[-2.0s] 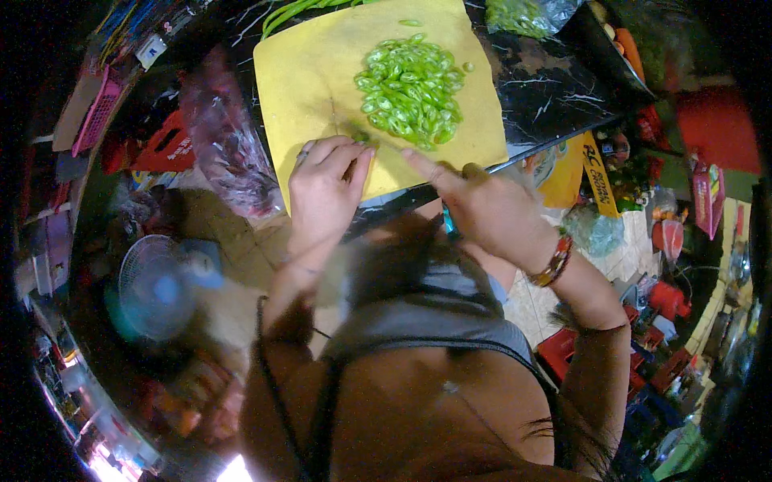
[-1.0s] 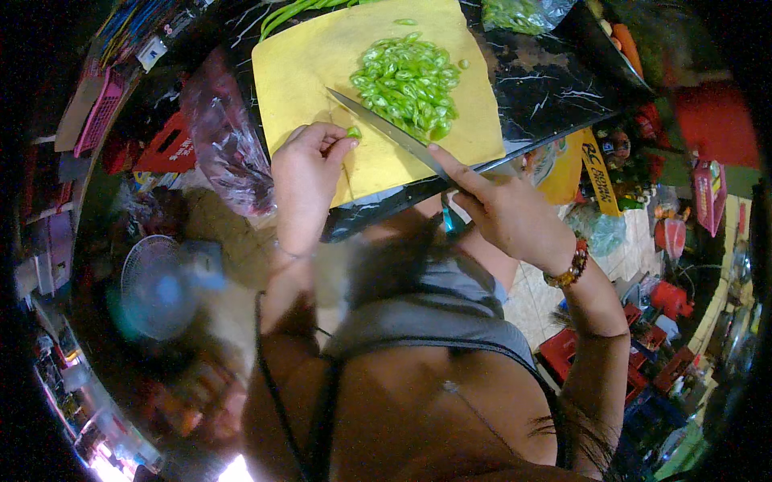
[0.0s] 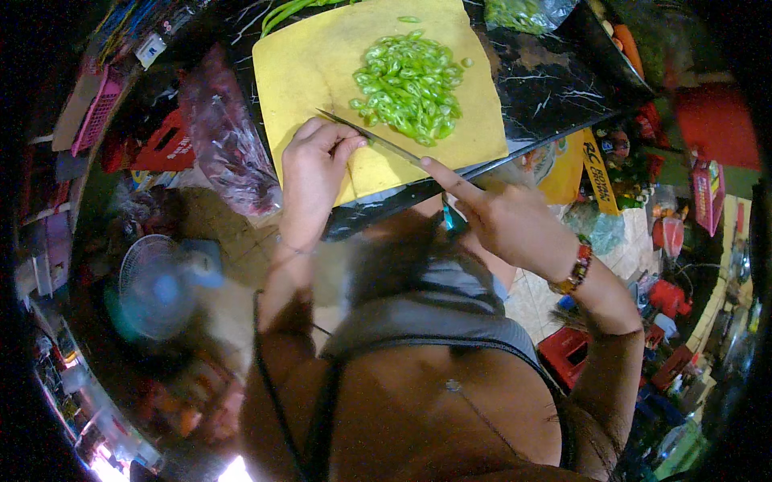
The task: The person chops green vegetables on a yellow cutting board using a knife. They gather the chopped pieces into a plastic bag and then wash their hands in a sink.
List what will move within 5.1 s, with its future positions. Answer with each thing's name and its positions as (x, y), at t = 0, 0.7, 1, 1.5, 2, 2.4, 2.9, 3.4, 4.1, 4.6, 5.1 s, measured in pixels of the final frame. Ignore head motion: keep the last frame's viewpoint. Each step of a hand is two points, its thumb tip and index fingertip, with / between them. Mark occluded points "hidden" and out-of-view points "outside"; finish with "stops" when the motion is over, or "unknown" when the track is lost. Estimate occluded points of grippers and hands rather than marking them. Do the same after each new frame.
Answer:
kitchen knife with black handle: (398, 151) (479, 112) (513, 125) (412, 153) (410, 131) (410, 147) (402, 146) (396, 144) (377, 136) (397, 146) (391, 147)
green chili pepper: hidden hidden hidden (303, 117) (366, 129) (367, 133) (361, 132) (352, 130) stops
left hand: (359, 141)/(349, 137) (361, 22)/(358, 20) (336, 3)/(320, 10) (268, 135)/(260, 134) (354, 136)/(350, 125) (355, 137)/(351, 129) (350, 136)/(345, 129) (347, 136)/(336, 130) (347, 137)/(338, 129) (345, 137)/(340, 129) (346, 141)/(337, 135)
right hand: (462, 212)/(432, 157) (488, 173)/(498, 122) (513, 196)/(530, 146) (460, 197)/(434, 145) (461, 188)/(440, 133) (486, 215)/(453, 166) (482, 215)/(447, 157) (466, 215)/(439, 154) (449, 191)/(408, 146) (464, 211)/(439, 159) (459, 214)/(433, 159)

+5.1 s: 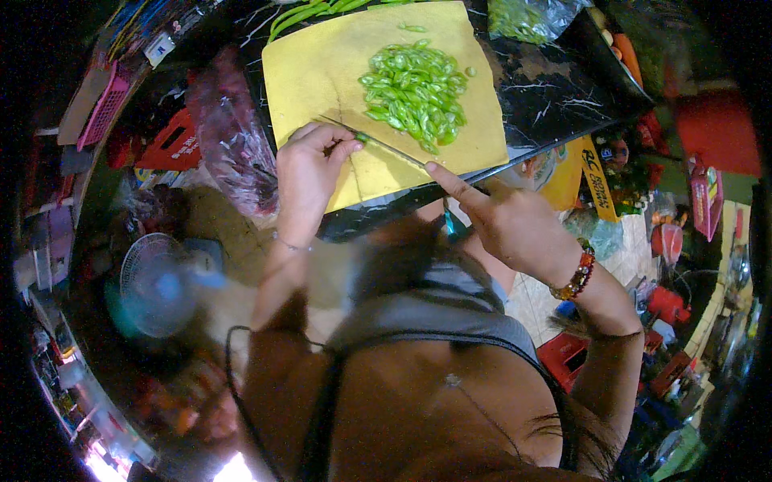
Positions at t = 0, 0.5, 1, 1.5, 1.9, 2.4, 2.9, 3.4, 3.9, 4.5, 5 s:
kitchen knife with black handle: (398, 153) (403, 157) (398, 154) (392, 152) (388, 138) (388, 141) (397, 149) (446, 131) (422, 138) (408, 141) (400, 141)
green chili pepper: hidden hidden hidden hidden hidden hidden hidden hidden (354, 119) (378, 134) (376, 136)
left hand: (354, 145)/(345, 139) (351, 147)/(348, 140) (354, 146)/(347, 143) (349, 151)/(345, 144) (357, 151)/(348, 146) (352, 151)/(347, 146) (364, 147)/(359, 141) (293, 26)/(290, 23) (330, 129)/(341, 113) (347, 154)/(365, 135) (347, 152)/(364, 136)
right hand: (462, 219)/(438, 165) (462, 219)/(441, 167) (459, 212)/(437, 160) (461, 214)/(430, 161) (448, 201)/(418, 143) (451, 202)/(418, 151) (442, 193)/(418, 141) (488, 215)/(485, 159) (471, 191)/(447, 139) (469, 203)/(441, 155) (467, 203)/(435, 160)

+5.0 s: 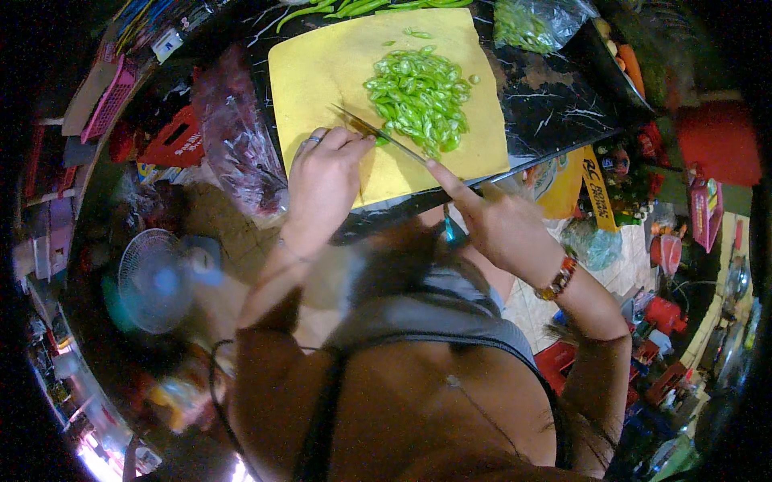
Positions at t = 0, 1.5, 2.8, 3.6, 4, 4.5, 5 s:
green chili pepper: (379, 141) (369, 145) (379, 149) (375, 152) (377, 156) stops
left hand: (350, 156)/(366, 141) (359, 155)/(358, 146) (365, 156)/(366, 150) (368, 159)/(361, 151) (364, 163)/(361, 155) stops
right hand: (467, 210)/(436, 166) (471, 238)/(444, 176) (455, 201)/(426, 153) (459, 226)/(435, 172) (468, 215)/(437, 168) (467, 209)/(434, 161) (455, 213)/(430, 157)

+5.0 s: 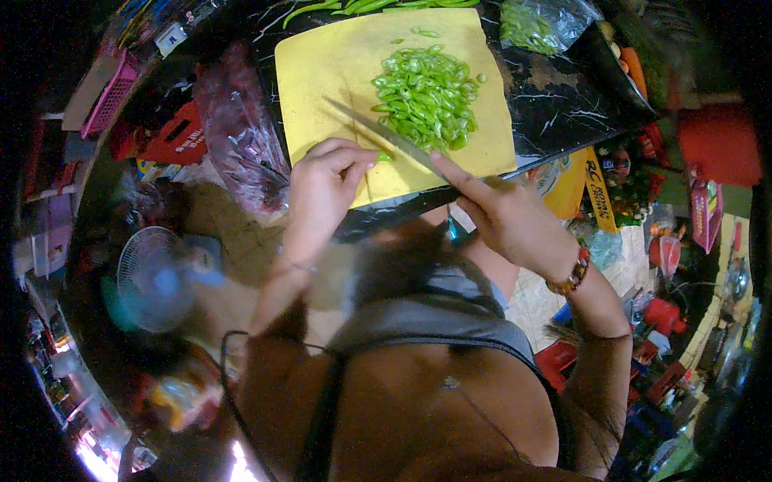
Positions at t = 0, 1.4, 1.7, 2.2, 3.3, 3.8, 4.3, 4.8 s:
kitchen knife with black handle: (404, 145) (397, 152) (391, 160) (398, 157) (436, 138) (438, 139) (434, 158) (420, 147)
green chili pepper: (308, 8) (308, 8) (308, 8) (308, 8) hidden (319, 60) (384, 141) (381, 141)
left hand: (369, 164)/(368, 156) (371, 161)/(367, 155) (370, 162)/(368, 154) (371, 155)/(369, 152) (307, 13)/(308, 9) (306, 69)/(319, 52) (373, 143)/(372, 135) (373, 144)/(367, 136)
right hand: (463, 211)/(439, 154) (449, 207)/(427, 153) (456, 218)/(429, 170) (462, 215)/(433, 165) (467, 213)/(469, 154) (480, 182)/(459, 133) (495, 215)/(469, 170) (483, 206)/(456, 158)

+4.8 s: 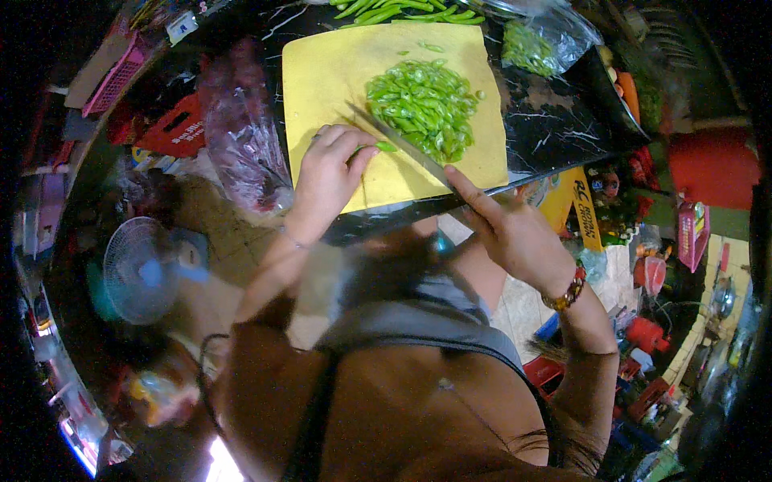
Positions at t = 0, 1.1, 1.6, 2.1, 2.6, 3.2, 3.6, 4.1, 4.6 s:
kitchen knife with black handle: (419, 157) (407, 159) (405, 156) (413, 153) (435, 163) (435, 161) (433, 169) (443, 174) (414, 154)
green chili pepper: (382, 147) (371, 147) (364, 146) (380, 155) (332, 127) (388, 138) stops
left hand: (372, 150)/(368, 142) (368, 154)/(363, 144) (362, 155)/(358, 145) (365, 160)/(367, 150) (333, 141)/(346, 119) (378, 141)/(378, 136) stops
right hand: (475, 218)/(452, 170) (463, 223)/(443, 169) (468, 213)/(441, 167) (465, 213)/(445, 165) (475, 246)/(472, 179) (480, 247)/(471, 176) (482, 242)/(469, 183) (496, 243)/(481, 186) (456, 208)/(442, 158)

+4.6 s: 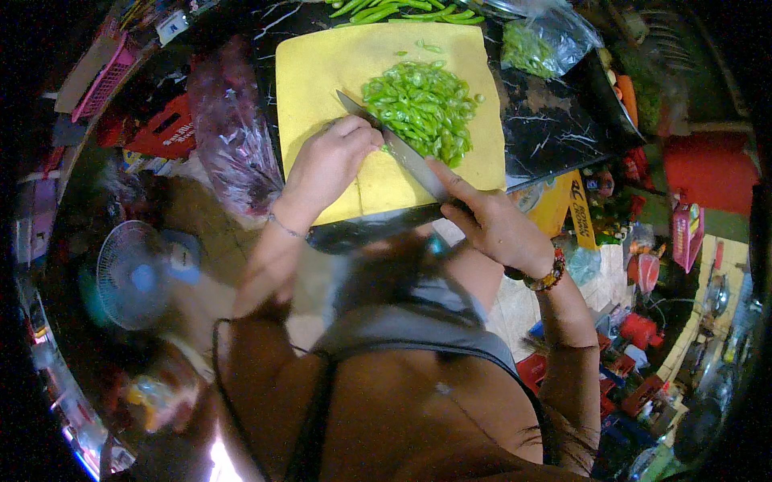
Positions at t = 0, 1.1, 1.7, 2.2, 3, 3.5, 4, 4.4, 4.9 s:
kitchen knife with black handle: (410, 160) (428, 185) (411, 179) (402, 168) (392, 175) (448, 104) (499, 66) (469, 65) (479, 61)
green chili pepper: (384, 148) (378, 159) (380, 166) (378, 166) (371, 170) (349, 142) (354, 126) (350, 118) (351, 114)
left hand: (369, 147)/(374, 141) (372, 165)/(367, 156) (368, 171)/(366, 163) (370, 171)/(363, 163) (359, 172)/(357, 167) (347, 154)/(344, 140) (355, 139)/(341, 126) (351, 135)/(338, 121) (351, 129)/(343, 115)
right hand: (453, 215)/(439, 164) (482, 254)/(467, 196) (472, 243)/(451, 192) (457, 233)/(437, 179) (452, 234)/(427, 188) (473, 163)/(473, 115) (516, 105)/(517, 74) (509, 93)/(500, 71) (510, 90)/(510, 68)

